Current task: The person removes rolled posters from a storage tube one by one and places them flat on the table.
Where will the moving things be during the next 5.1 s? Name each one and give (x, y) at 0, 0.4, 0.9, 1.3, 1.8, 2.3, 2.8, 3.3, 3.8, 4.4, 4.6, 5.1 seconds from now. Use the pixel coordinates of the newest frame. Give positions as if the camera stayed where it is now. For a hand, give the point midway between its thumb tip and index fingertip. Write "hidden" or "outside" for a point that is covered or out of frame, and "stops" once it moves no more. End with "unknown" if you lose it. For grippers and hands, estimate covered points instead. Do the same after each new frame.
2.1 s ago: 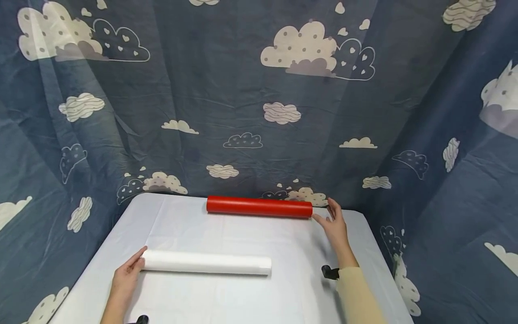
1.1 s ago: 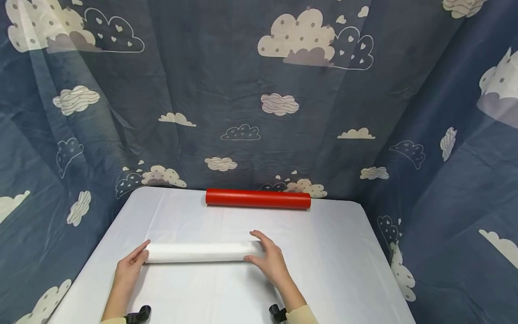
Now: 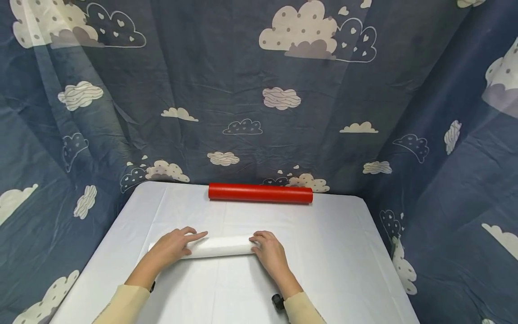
racing poster with white back: (207, 248) (214, 250) (231, 257) (243, 261) (253, 259) (254, 259) (252, 259) (252, 259) (252, 259) (256, 258) stops
left hand: (207, 242) (216, 246) (238, 256) (251, 264) (264, 260) (270, 259) (270, 259) (259, 258) (256, 258) (255, 261) stops
right hand: (258, 242) (264, 236) (269, 235) (262, 236) (265, 232) (272, 245) (271, 249) (273, 247) (279, 247) (286, 247) (287, 247) (293, 247)

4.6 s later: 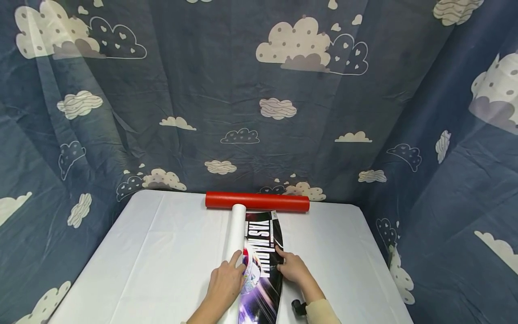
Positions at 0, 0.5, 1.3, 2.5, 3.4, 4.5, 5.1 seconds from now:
left hand: (251, 269) (250, 271) (249, 271) (238, 267) (234, 267) (227, 263) (221, 265)
right hand: (284, 255) (289, 255) (294, 255) (300, 254) (311, 253) (319, 252) (321, 252)

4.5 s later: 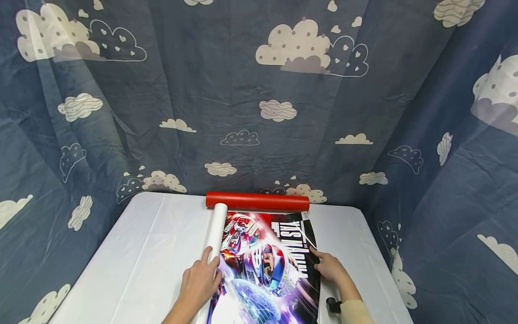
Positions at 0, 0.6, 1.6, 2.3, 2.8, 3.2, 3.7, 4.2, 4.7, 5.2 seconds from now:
racing poster with white back: (261, 266) (259, 265) (259, 266) (258, 267) (254, 267) (250, 268) stops
left hand: (227, 266) (220, 268) (211, 266) (203, 263) (191, 259) (182, 252) (183, 250) (180, 249) (179, 252) (174, 243)
right hand: (319, 255) (322, 255) (328, 255) (333, 255) (336, 255) (334, 257) (331, 256) (333, 255) (335, 258) (336, 258)

